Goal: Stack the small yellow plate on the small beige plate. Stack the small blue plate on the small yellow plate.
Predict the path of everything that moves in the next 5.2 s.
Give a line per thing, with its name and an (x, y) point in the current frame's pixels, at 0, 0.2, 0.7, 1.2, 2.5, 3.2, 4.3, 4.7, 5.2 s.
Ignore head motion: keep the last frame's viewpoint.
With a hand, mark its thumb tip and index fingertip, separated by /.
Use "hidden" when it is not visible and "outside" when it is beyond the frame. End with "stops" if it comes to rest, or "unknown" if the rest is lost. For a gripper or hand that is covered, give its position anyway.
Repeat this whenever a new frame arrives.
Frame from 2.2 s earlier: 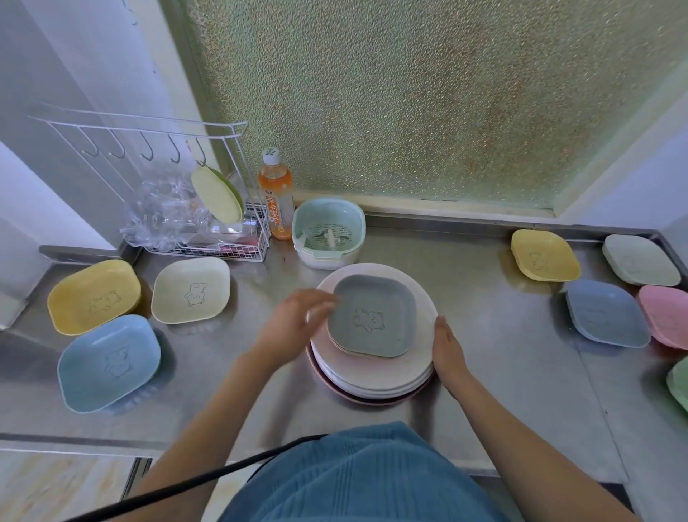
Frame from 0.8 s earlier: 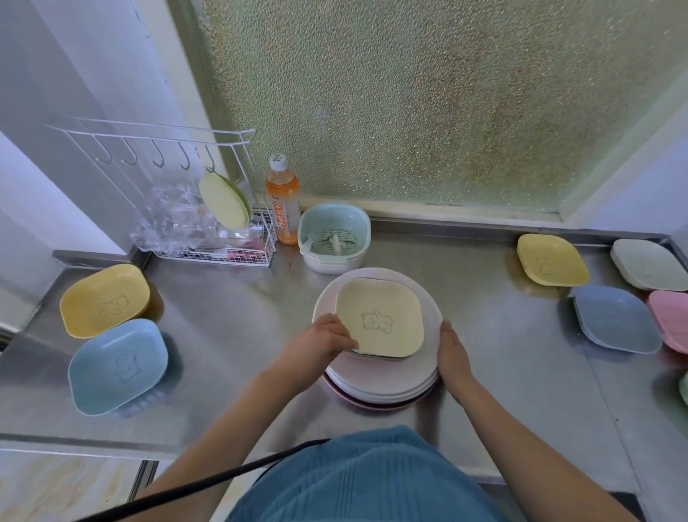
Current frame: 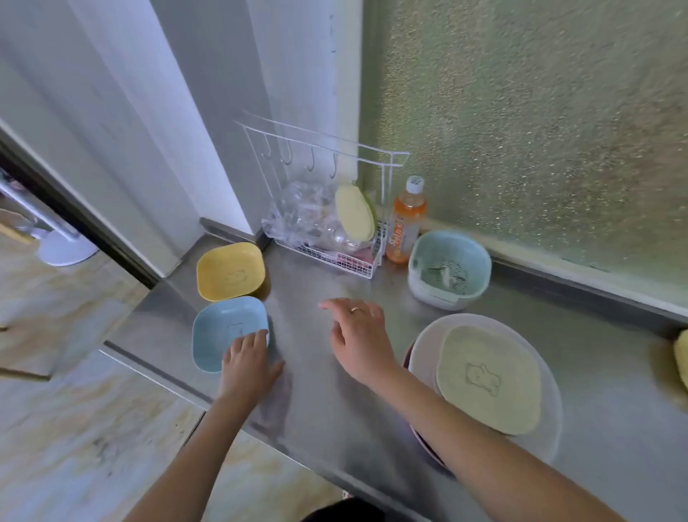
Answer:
small yellow plate: (231, 271) (231, 271) (254, 275) (352, 287) (491, 375) (481, 372) hidden hidden hidden
small blue plate: (229, 333) (230, 330) (240, 340) (325, 362) (361, 342) (378, 313) (487, 375) (485, 374) (510, 380)
stack of large round plates: (484, 393) (484, 393) (484, 393) (484, 393) (484, 393) (484, 393) (484, 393) (484, 393) (499, 403)
left hand: (281, 357)/(264, 334) (254, 375)/(246, 355) (253, 386)/(263, 354) (325, 456)/(341, 402) (326, 365)/(323, 340) (342, 332)/(342, 302) (437, 366)/(444, 332) (434, 350)/(421, 329) (441, 357)/(446, 349)
right hand: (340, 326)/(322, 304) (270, 300)/(257, 275) (264, 307)/(262, 298) (369, 315)/(360, 316) (538, 418)/(532, 396) (515, 382)/(534, 352) (534, 391)/(552, 365) (551, 391)/(557, 369) (575, 434)/(583, 411)

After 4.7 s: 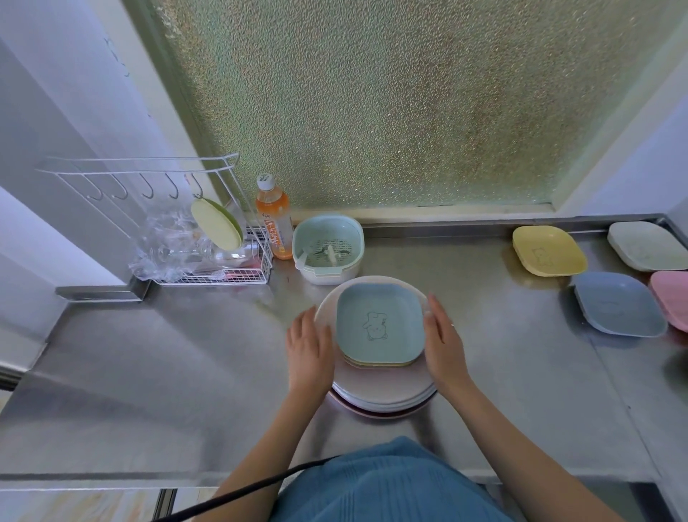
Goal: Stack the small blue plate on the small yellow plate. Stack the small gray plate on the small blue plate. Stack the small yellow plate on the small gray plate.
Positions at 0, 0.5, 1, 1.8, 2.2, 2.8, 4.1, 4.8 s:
small blue plate: (380, 323) (399, 319) (512, 296) (547, 291) (547, 291) hidden hidden hidden
small gray plate: (619, 303) (619, 303) (619, 303) (619, 301) (605, 262) (546, 290) (546, 290) hidden
small yellow plate: (549, 251) (549, 251) (549, 251) (549, 251) (549, 251) (549, 251) (588, 242) (559, 288)
stack of large round plates: (378, 348) (397, 341) (526, 309) (677, 296) stops
left hand: (325, 321)/(314, 308) (338, 324)/(344, 316) (454, 304)/(452, 292) (482, 311)/(467, 299) (481, 315)/(467, 302) (482, 304)/(463, 294) (497, 288)/(485, 276) (500, 285)/(486, 264)
right hand: (428, 314)/(430, 295) (460, 340)/(463, 320) (566, 315)/(555, 299) (616, 336)/(600, 329) (606, 297)/(594, 289) (594, 284)/(580, 267) (596, 277)/(587, 267) (576, 294)/(568, 266)

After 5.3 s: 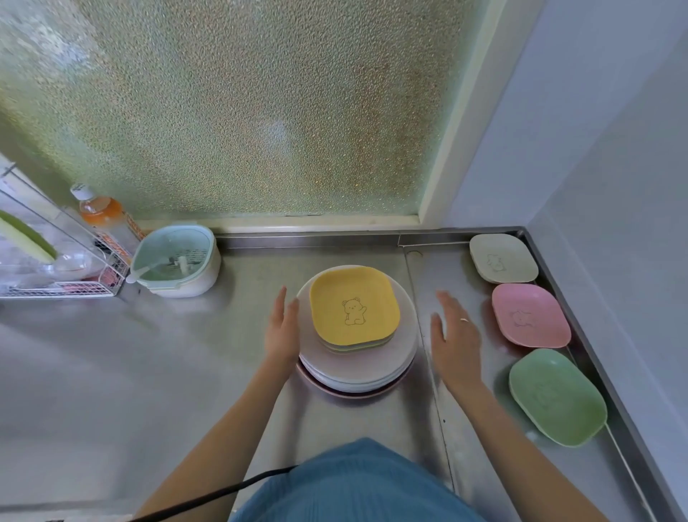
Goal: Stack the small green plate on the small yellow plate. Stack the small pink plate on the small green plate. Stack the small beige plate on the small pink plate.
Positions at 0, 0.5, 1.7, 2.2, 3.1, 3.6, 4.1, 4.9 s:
small green plate: (557, 397) (561, 396) (417, 284) (386, 299) (379, 309) (379, 309) hidden hidden
small pink plate: (531, 315) (531, 315) (531, 315) (531, 315) (505, 324) (403, 260) (385, 300) (374, 323)
left hand: (294, 299)/(285, 285) (304, 310)/(308, 304) (345, 272)/(338, 260) (346, 290)/(344, 268) (346, 281)/(356, 287) (347, 286)/(358, 286) (353, 281)/(362, 276) (344, 258)/(356, 270)
right hand: (436, 316)/(439, 294) (504, 390)/(519, 370) (412, 334)/(389, 336) (381, 340)/(368, 348) (465, 328)/(458, 329) (424, 305)/(402, 308) (411, 339)/(398, 350) (469, 290)/(481, 267)

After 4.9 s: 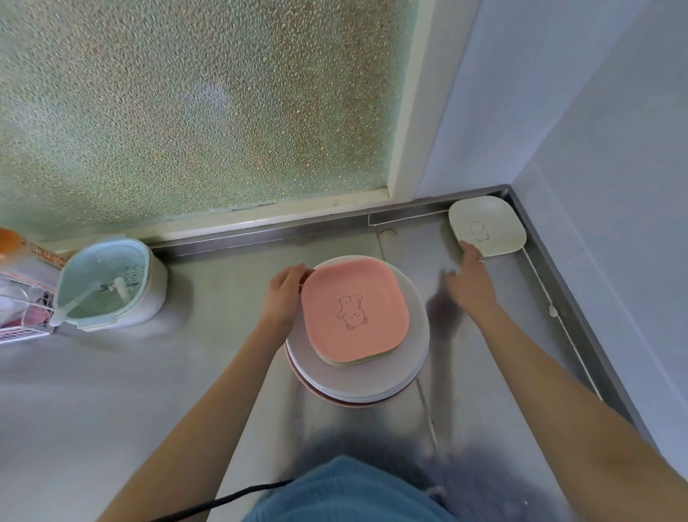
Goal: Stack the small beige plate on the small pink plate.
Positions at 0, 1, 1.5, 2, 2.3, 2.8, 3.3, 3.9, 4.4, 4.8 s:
small beige plate: (487, 226) (332, 279) (346, 314) (355, 311) (354, 310) (356, 306) (249, 278) (207, 265) stops
stack of large round plates: (356, 332) (356, 332) (356, 332) (356, 332) (356, 332) (358, 333) (265, 306) (225, 298) stops
left hand: (300, 264)/(317, 275) (285, 301)/(306, 305) (295, 297)/(322, 304) (304, 299)/(297, 274) (298, 302)/(295, 280) (288, 325)/(300, 314) (193, 310)/(206, 301) (149, 289)/(167, 285) (156, 294)/(164, 273) (158, 311)/(157, 296)
right hand: (450, 273)/(463, 244) (374, 319)/(364, 316) (390, 356)/(378, 348) (395, 326)/(403, 273) (408, 306)/(415, 278) (412, 321)/(420, 308) (317, 285)/(326, 269) (273, 268)/(279, 261) (278, 267)/(268, 251) (282, 286)/(297, 280)

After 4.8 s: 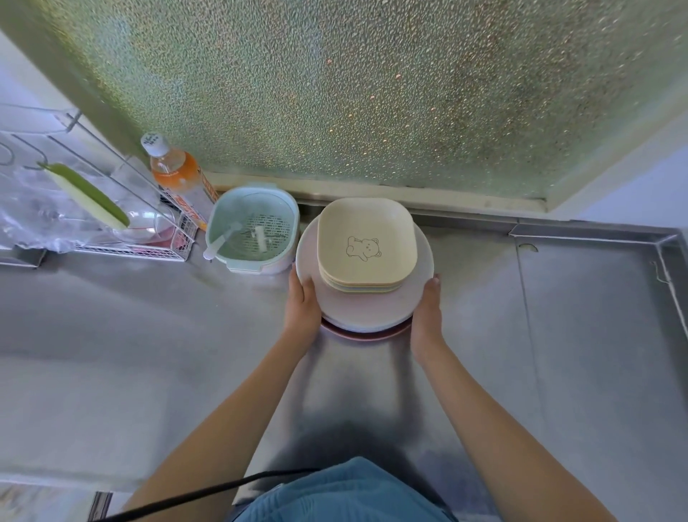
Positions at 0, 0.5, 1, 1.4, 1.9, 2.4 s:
left hand: (308, 272)/(302, 255) (284, 250)/(279, 235) (311, 248)/(317, 249) (329, 225)/(342, 206) (328, 207)/(333, 196) (323, 214)/(338, 206)
right hand: (432, 279)/(435, 274) (415, 268)/(430, 249) (426, 220)/(432, 212) (419, 242)/(418, 224) (411, 223)/(406, 209) (410, 234)/(405, 217)

